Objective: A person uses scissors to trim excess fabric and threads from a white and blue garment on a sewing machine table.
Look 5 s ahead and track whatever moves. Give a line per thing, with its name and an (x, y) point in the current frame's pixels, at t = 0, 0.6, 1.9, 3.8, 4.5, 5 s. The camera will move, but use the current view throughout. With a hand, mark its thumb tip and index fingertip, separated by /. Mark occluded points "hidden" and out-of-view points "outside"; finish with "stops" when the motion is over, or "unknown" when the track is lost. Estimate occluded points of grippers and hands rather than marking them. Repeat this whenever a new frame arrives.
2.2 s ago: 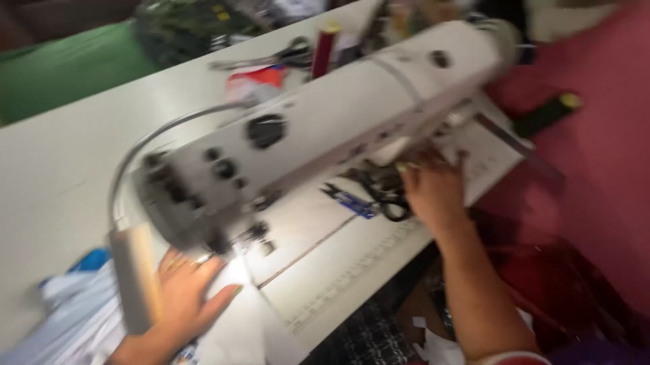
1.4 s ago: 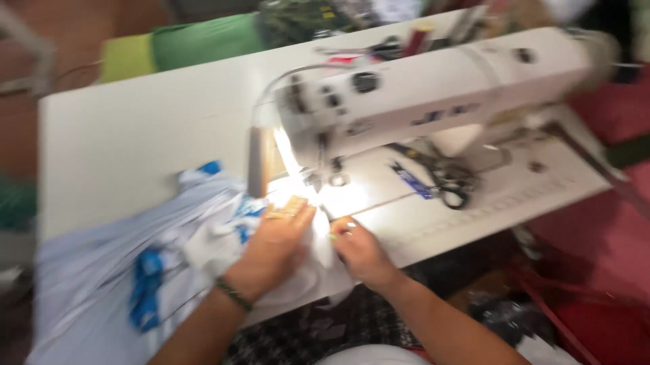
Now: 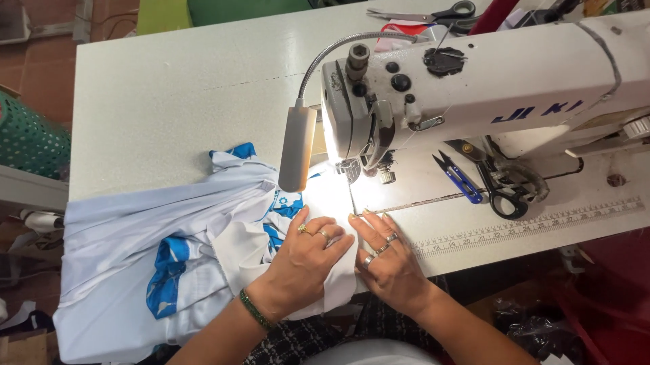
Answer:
white and blue garment: (193, 253) (197, 232) (193, 244) (254, 180) (199, 220) (191, 229)
white fabric strip: (340, 264) (326, 251) (338, 259) (334, 232) (328, 242) (324, 247)
left hand: (323, 260)/(347, 240) (302, 231)/(332, 204) (321, 239)/(345, 230) (312, 233)/(333, 206) (315, 203)/(334, 184) (316, 186)/(315, 179)
right hand: (355, 252)/(367, 262) (356, 258)/(342, 243) (365, 253)/(353, 246) (376, 243)/(372, 244) (347, 233)/(340, 224) (332, 237)/(333, 229)

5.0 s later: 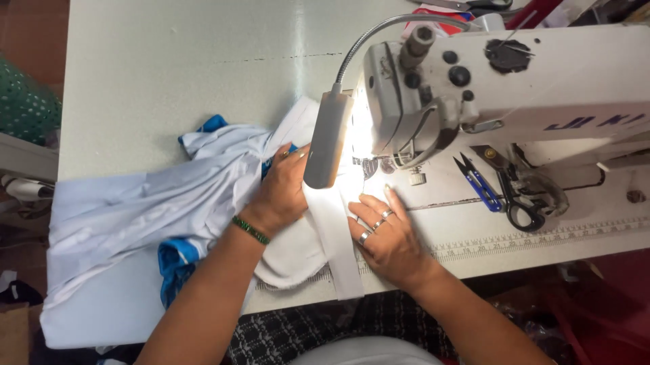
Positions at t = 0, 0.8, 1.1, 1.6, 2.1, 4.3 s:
white and blue garment: (193, 213) (204, 213) (210, 212) (192, 204) (171, 232) (247, 225)
white fabric strip: (335, 241) (348, 247) (349, 246) (360, 244) (408, 195) hidden
left hand: (331, 176)/(330, 167) (343, 228)/(353, 198) (334, 227)/(348, 189) (339, 194)/(347, 160) (246, 259)/(264, 243) (215, 205)/(200, 188)
right hand: (345, 231)/(346, 223) (365, 235)/(360, 230) (364, 232)/(365, 234) (375, 204)/(367, 205) (423, 245)/(430, 233) (381, 239)/(366, 227)

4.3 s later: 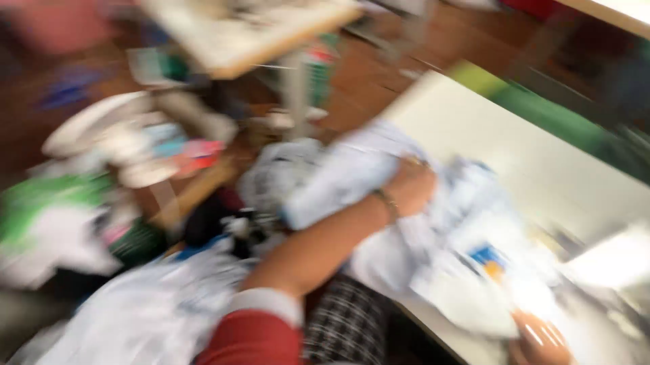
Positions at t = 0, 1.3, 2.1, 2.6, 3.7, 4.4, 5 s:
white and blue garment: (427, 228) (439, 193) (445, 204) (447, 198) (451, 199) (447, 196) (435, 191)
white fabric strip: hidden (509, 306) (548, 315) (508, 307) (506, 313) (500, 308) (503, 302)
left hand: (427, 199)/(433, 183) (483, 326)/(467, 317) (519, 305)/(512, 306) (513, 280)/(539, 289) (502, 288)/(530, 302) (506, 269)/(531, 284) (524, 267)/(542, 265)
right hand: (504, 335)/(505, 313) (517, 321)/(510, 312) (523, 336)/(529, 323) (484, 336)/(496, 313) (516, 319)/(524, 313) (512, 326)/(514, 310) (518, 296)/(519, 290)

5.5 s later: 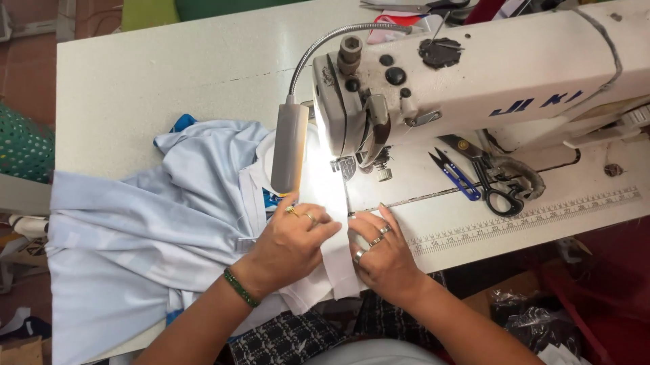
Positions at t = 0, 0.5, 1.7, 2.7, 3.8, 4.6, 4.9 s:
white and blue garment: (188, 223) (184, 220) (180, 233) (184, 217) (176, 230) (165, 236) (169, 238)
white fabric strip: (338, 253) (332, 250) (315, 254) (325, 262) (324, 247) (426, 222) (428, 227)
left hand: (316, 232)/(337, 225) (311, 222)/(338, 210) (284, 195)/(297, 202) (328, 224)/(342, 209) (303, 187)/(311, 172) (295, 193)/(281, 204) (328, 233)/(314, 239)
right hand: (351, 246)/(350, 243) (344, 248)/(342, 242) (338, 242)/(335, 233) (344, 246)/(341, 239) (324, 288)/(318, 272) (343, 199)/(329, 179) (335, 205)/(328, 205)

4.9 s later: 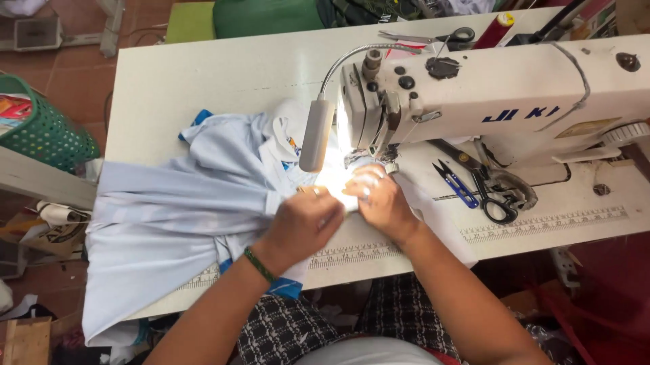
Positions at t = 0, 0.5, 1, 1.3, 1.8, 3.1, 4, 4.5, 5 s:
white and blue garment: (208, 203) (218, 217) (223, 208) (223, 205) (225, 202) (214, 190) (220, 181) (219, 179) (208, 173)
white fabric strip: (432, 213) (431, 209) (417, 190) (346, 248) (328, 232) (334, 228) (346, 221) (346, 224) (351, 223)
left hand: (344, 209)/(332, 215) (311, 248)/(316, 252) (349, 223)/(355, 216) (337, 218)/(353, 193) (344, 214)/(345, 195) (334, 192)/(344, 178) (337, 187)/(341, 197) (337, 204)/(346, 194) (341, 196)/(341, 179)
right hand: (350, 194)/(344, 193) (360, 243)/(353, 233) (430, 216)/(436, 204) (360, 288)/(357, 290) (359, 230)/(351, 218) (358, 227)/(351, 210) (368, 218)/(359, 209) (368, 215)/(359, 209) (370, 193)/(357, 188)

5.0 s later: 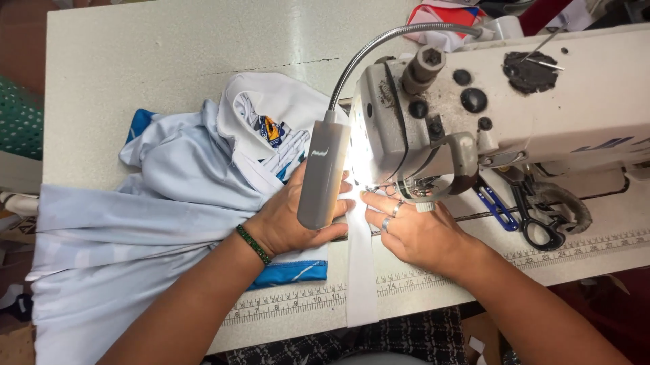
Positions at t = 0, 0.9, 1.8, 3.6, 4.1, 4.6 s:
white and blue garment: (173, 208) (195, 179) (204, 179) (172, 196) (180, 197) (155, 193)
white fabric strip: (361, 264) (367, 256) (367, 259) (362, 269) (368, 261) (347, 264)
left hand: (348, 227)/(348, 206) (356, 217)/(362, 213) (347, 225)/(357, 202) (346, 213)/(337, 210) (366, 212)/(356, 180) (329, 203)/(299, 150)
right hand: (384, 223)/(367, 215) (388, 217)/(391, 213) (392, 221)/(375, 211) (602, 199)/(623, 192) unknown

